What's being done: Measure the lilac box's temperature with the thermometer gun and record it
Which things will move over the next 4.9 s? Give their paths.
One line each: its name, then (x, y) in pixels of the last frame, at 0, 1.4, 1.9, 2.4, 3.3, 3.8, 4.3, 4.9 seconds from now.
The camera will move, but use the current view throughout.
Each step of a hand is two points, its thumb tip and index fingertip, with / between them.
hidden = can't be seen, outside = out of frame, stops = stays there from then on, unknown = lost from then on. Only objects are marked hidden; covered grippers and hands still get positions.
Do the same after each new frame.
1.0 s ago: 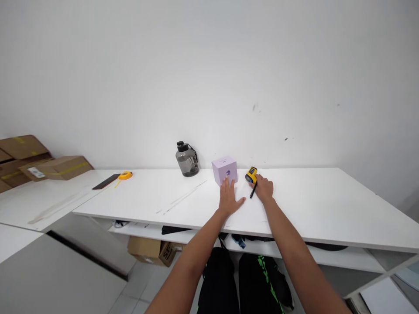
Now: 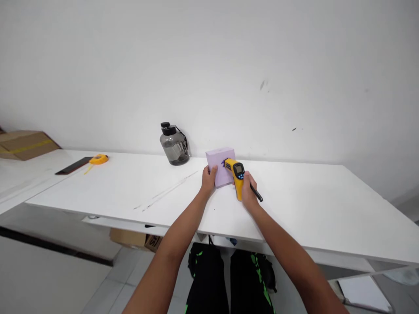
lilac box: hidden (220, 163) (220, 163) (220, 162) (221, 162) (221, 163) (215, 159) (212, 157)
yellow thermometer gun: (236, 174) (235, 172) (236, 171) (234, 171) (244, 166) (244, 166) (245, 165) (245, 172)
black pen: (255, 192) (254, 190) (253, 190) (252, 191) (254, 191) (254, 191) (252, 180) (247, 183)
right hand: (247, 167)/(238, 175) (244, 168)/(237, 175) (245, 168)/(237, 173) (244, 170)/(237, 172) (253, 168)/(247, 167) (253, 168)/(247, 167) (250, 166)/(248, 168) (243, 174)/(247, 173)

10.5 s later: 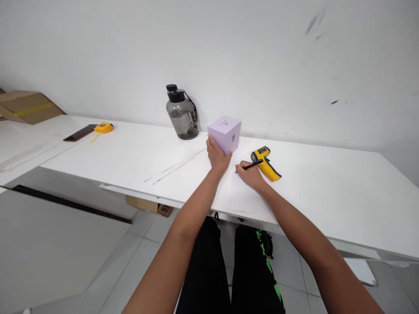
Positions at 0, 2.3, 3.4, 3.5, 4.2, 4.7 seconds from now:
lilac box: (225, 134) (234, 141) stops
yellow thermometer gun: (264, 163) (257, 148) (248, 151) (248, 150) stops
black pen: (250, 166) (231, 171) stops
left hand: (230, 153)/(209, 133) (226, 138)/(225, 135) (231, 140)/(222, 137) stops
right hand: (236, 165)/(242, 172) (257, 155)/(261, 144) (246, 158)/(251, 147) (246, 158)/(251, 147) (243, 160)/(248, 146) (242, 160)/(247, 147)

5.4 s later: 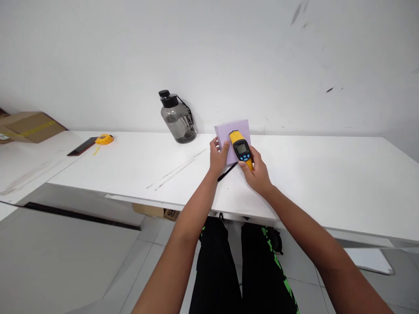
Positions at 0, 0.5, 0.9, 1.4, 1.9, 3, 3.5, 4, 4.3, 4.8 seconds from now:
lilac box: (232, 141) (232, 141) (233, 140) (223, 139) stops
yellow thermometer gun: (242, 148) (241, 148) (257, 141) (258, 147) (258, 147) (264, 154) stops
black pen: (227, 172) (227, 172) (227, 172) (227, 172) (227, 172) (237, 170) (261, 173) (256, 170) (250, 170) (246, 171)
left hand: (227, 140)/(219, 137) (226, 140)/(219, 137) (228, 139)/(219, 137) (227, 142)/(208, 137) (230, 145)/(208, 137) (228, 159)/(212, 145) (228, 162)/(221, 160) (231, 167)/(221, 160) stops
right hand: (240, 161)/(244, 144) (239, 163)/(244, 143) (253, 150)/(261, 136) (257, 154)/(259, 145) (254, 156)/(250, 150) (243, 163)/(233, 163) (242, 160)/(243, 162) (239, 162)/(237, 171) (238, 164)/(236, 172) (237, 164)/(236, 173)

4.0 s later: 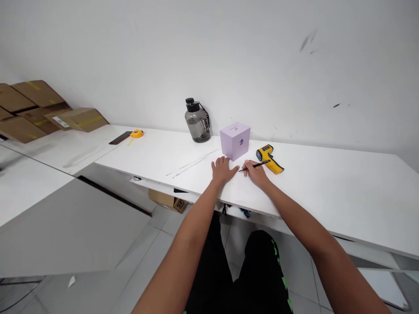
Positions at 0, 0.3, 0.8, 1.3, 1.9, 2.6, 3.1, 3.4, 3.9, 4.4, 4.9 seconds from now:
black pen: (256, 165) (251, 165) (248, 165) (247, 165) (246, 165) (247, 163) (246, 165) (245, 165) (244, 165) (243, 169) (242, 162)
right hand: (245, 161)/(243, 169) (244, 163)/(242, 171) (243, 164)/(242, 171) (243, 164)/(242, 171) (244, 163)/(243, 171) (244, 163)/(243, 170) (244, 163)/(243, 170) (245, 162)/(244, 170) (245, 163)/(244, 171) (246, 165)/(243, 160) (252, 164)/(250, 160)

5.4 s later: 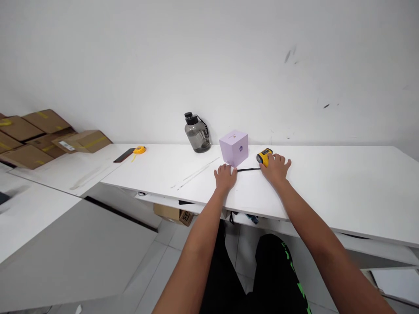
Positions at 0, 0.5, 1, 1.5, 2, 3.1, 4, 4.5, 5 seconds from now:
yellow thermometer gun: (266, 158) (263, 152) (253, 157) (252, 158) (251, 156) (250, 156) (248, 156) (249, 156) (270, 146)
left hand: (234, 168)/(232, 166) (236, 168)/(229, 164) (237, 169)/(229, 162) (237, 168)/(227, 161) (235, 158)/(213, 150) (234, 160)/(222, 152) (234, 159)/(223, 151) (236, 161)/(223, 151) (238, 164)/(220, 153)
right hand: (262, 162)/(266, 154) (264, 151)/(265, 149) (247, 162)/(253, 156) (248, 160)/(250, 156) (251, 159)/(251, 155) (250, 156)/(247, 155) (249, 156)/(246, 155) (249, 156)/(247, 155) (263, 154)/(268, 145)

